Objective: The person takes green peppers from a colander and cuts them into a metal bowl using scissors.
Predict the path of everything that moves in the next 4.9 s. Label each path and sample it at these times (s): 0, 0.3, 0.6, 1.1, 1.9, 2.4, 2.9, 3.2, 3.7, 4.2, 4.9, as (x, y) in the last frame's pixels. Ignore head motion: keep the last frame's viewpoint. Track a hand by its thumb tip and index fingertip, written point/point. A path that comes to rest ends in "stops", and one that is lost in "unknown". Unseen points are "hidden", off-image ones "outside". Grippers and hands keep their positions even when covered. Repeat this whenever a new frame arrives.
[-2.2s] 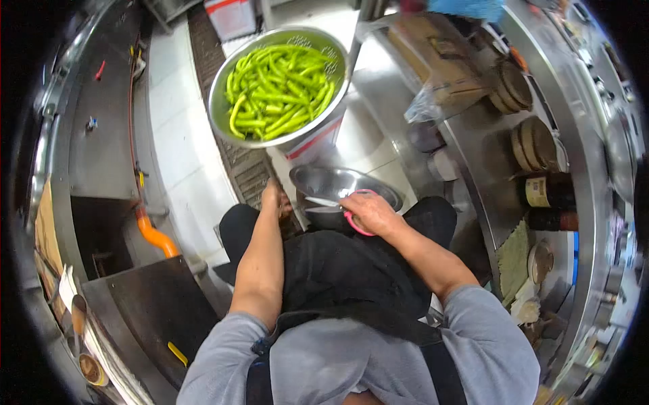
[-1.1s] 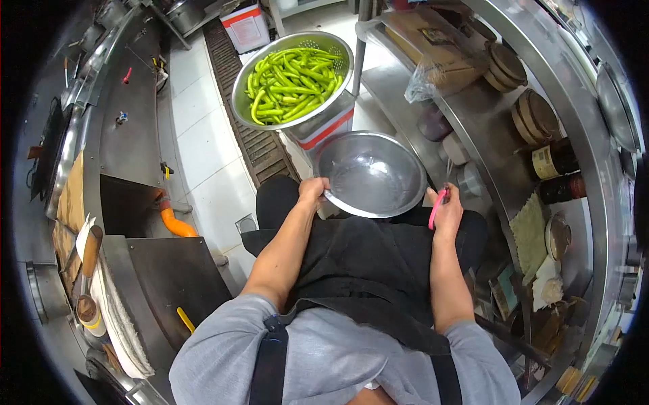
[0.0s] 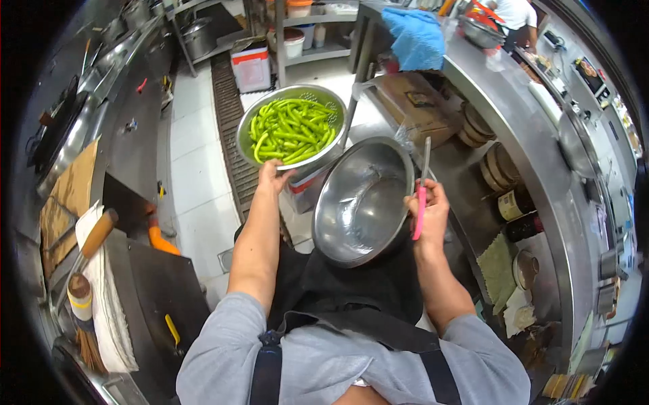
steel colander of green peppers: (292, 128) (283, 144) (243, 164) (218, 174) (220, 181) (233, 206) (246, 216) (241, 215) (235, 212) (232, 208) (231, 207)
large steel bowl: (364, 201) (365, 198) (351, 164) (322, 143) (321, 121) (312, 114) (298, 115) stops
pink-handled scissors: (422, 186) (427, 176) (413, 135) (372, 163) (356, 140) (350, 131) (350, 157) (346, 132) (356, 142) (358, 112) (364, 112)
left hand: (281, 161)/(282, 156) (268, 183)/(268, 176) (233, 211)/(230, 202) (223, 223)/(214, 207) (229, 233)/(218, 217) (238, 245)/(233, 237) (253, 247)/(246, 243) (251, 235)/(244, 236) (245, 228)/(239, 230) (234, 224)/(229, 232) (258, 131)/(253, 139)
right hand: (407, 198)/(417, 184) (413, 187)/(423, 171) (399, 142)/(409, 129) (361, 164)/(373, 157) (356, 146)/(361, 137) (352, 133)/(355, 121) (343, 165)/(348, 154) (340, 139)/(342, 130) (351, 146)/(353, 143) (355, 112)/(359, 111) (357, 115)/(360, 111)

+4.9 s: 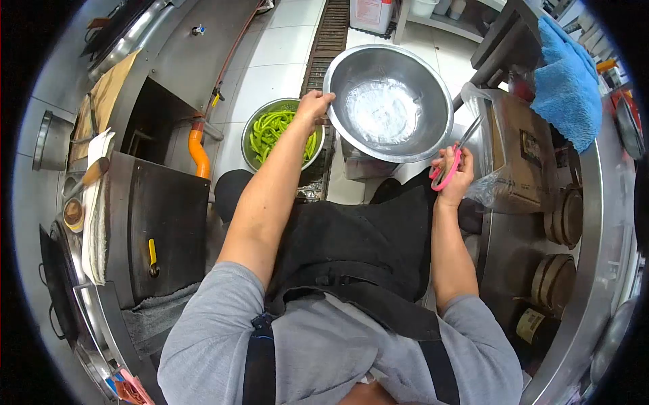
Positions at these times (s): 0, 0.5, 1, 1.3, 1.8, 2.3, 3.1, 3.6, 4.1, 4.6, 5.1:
pink-handled scissors: (457, 150) (437, 97) (453, 88) (440, 94) (429, 98) (426, 89) (415, 123) (401, 118) (394, 118) stops
long green pepper: hidden hidden hidden hidden hidden hidden (382, 89) (360, 88) (369, 92) (361, 100) (374, 98)
left hand: (336, 95)/(328, 99) (276, 138)/(278, 139) (333, 114)/(340, 115) (299, 78)/(311, 82) (295, 121)/(295, 115) (286, 117)/(284, 118) (358, 92)/(361, 84) (339, 86)/(340, 83) (349, 96)/(350, 90) (347, 100)/(347, 95) (358, 105)/(359, 99)
right hand: (449, 149)/(455, 145) (423, 103)/(433, 96) (444, 89)/(452, 88) (431, 98)/(438, 94) (419, 102)/(427, 98) (417, 95)/(424, 92) (408, 126)/(409, 121) (394, 117)/(396, 122) (387, 118)/(388, 124) (386, 122)/(388, 130) (388, 119)/(386, 122)

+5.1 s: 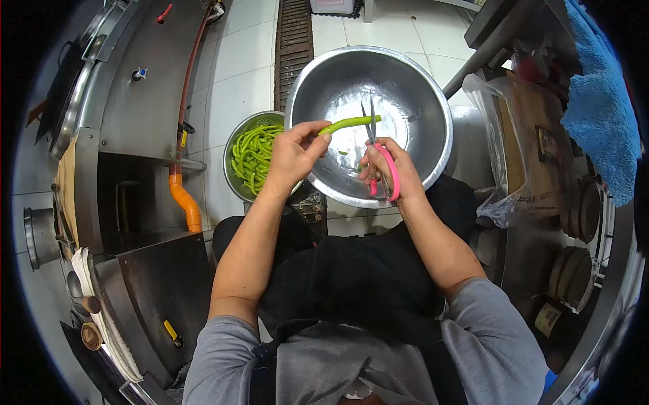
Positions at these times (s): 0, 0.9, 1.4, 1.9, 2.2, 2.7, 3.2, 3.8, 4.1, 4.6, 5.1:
pink-handled scissors: (374, 145) (373, 146) (373, 149) (371, 147) (367, 147) (368, 150) (364, 152) (360, 152) (361, 151) (366, 153) (375, 140)
long green pepper: (347, 123) (337, 111) (334, 118) (345, 124) (330, 112) (338, 123) (348, 126) (338, 118) (347, 124) hidden hidden
left hand: (328, 138)/(329, 127) (325, 128)/(323, 116) (324, 129)/(323, 123) (338, 135)/(338, 127) (326, 124)/(324, 117) (337, 133)/(334, 125) (344, 135)/(339, 129) (337, 126)/(330, 121) (344, 132)/(340, 126) (336, 131)/(333, 113) (260, 168)/(255, 162)
right hand: (370, 147)/(368, 146) (370, 149)/(367, 148) (368, 150)/(369, 158) (366, 152)/(366, 152) (361, 156)/(363, 154) (362, 158)/(363, 156) (359, 161)/(360, 155) (356, 162)/(358, 158) (357, 162)/(358, 154) (361, 158)/(363, 159) (370, 144)/(368, 142)

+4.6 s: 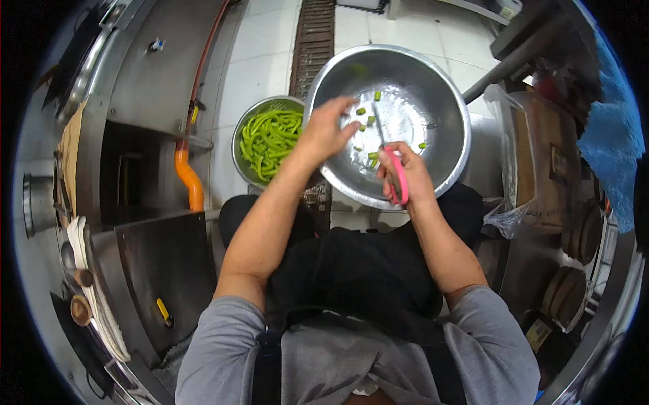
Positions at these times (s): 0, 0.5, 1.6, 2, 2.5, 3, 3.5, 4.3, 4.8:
pink-handled scissors: (385, 148) (395, 136) (415, 139) (424, 140) (427, 135) (427, 135) (423, 135) stops
long green pepper: hidden hidden (253, 70) (340, 93) (355, 96) (357, 101) (370, 122) (391, 162) (395, 162)
left hand: (357, 122)/(356, 104) (269, 152)/(265, 145) (250, 85)/(250, 82) (333, 111)/(333, 104) (345, 116)/(346, 109) (346, 122)/(348, 115) (375, 150)/(374, 139) (376, 164)/(384, 144) (387, 169)/(391, 154)
right hand: (380, 152)/(381, 154) (390, 139)/(388, 137) (434, 142)/(401, 138) (448, 146)/(407, 140) (457, 141)/(411, 135) (458, 141)/(411, 135) (453, 139)/(409, 126) (442, 133)/(410, 130) (434, 134)/(408, 131)

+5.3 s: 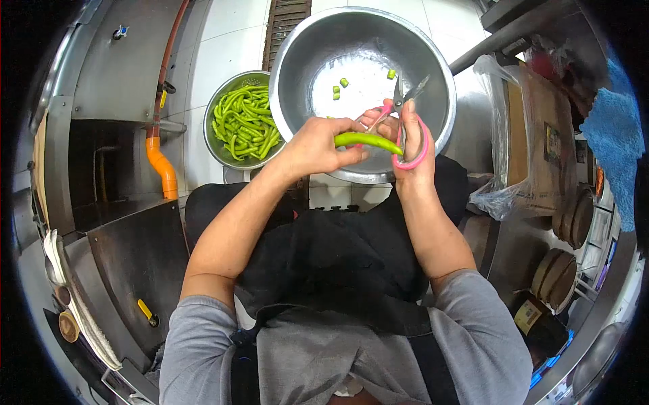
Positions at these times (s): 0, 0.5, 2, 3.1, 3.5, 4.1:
pink-handled scissors: (399, 106) (426, 101) (409, 106) (379, 114) (374, 114) (367, 116)
long green pepper: (368, 139) (376, 177) (382, 209) (312, 71) (339, 91) (330, 79)
left hand: (359, 154)/(362, 134) (368, 168)/(382, 139) (371, 192)/(400, 163) (312, 93)/(308, 82) (326, 110)/(321, 89) (319, 87)/(314, 83)
right hand: (412, 102)/(387, 104) (453, 107)/(406, 93) (439, 113)/(389, 106) (378, 120)/(369, 111) (366, 119)/(362, 116) (364, 117)/(356, 114)

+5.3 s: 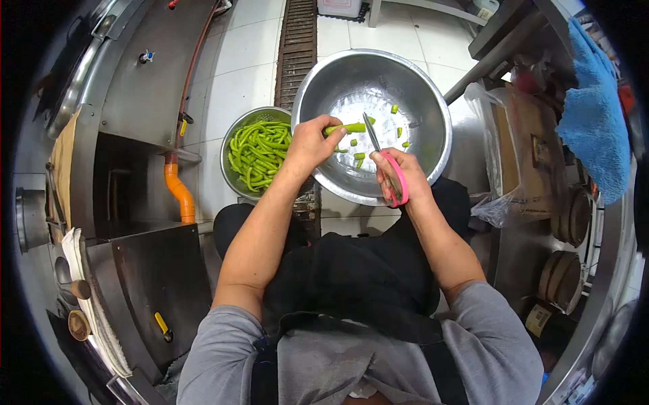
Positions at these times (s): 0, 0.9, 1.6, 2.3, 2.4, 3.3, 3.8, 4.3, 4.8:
pink-handled scissors: (379, 153) (384, 185) (381, 192) (379, 189) (377, 189) (374, 195) (395, 184) (414, 149) (409, 136)
long green pepper: (346, 129) (355, 140) (362, 149) (369, 158) (369, 159) (365, 161) hidden hidden hidden
left hand: (343, 131)/(338, 126) (348, 146)/(347, 138) (356, 155)/(356, 147) (365, 163)/(364, 156) (363, 165)/(363, 156) (366, 168)/(362, 160) (271, 106)/(264, 93) (271, 180)/(267, 179) (281, 169)/(276, 167)
right hand: (374, 154)/(373, 164) (379, 190)/(377, 193) (375, 196)/(374, 201) (371, 194)/(369, 194) (370, 194)/(369, 196) (367, 201)/(365, 202) (393, 185)/(386, 180) (417, 148)/(407, 141) (419, 144)/(405, 137)

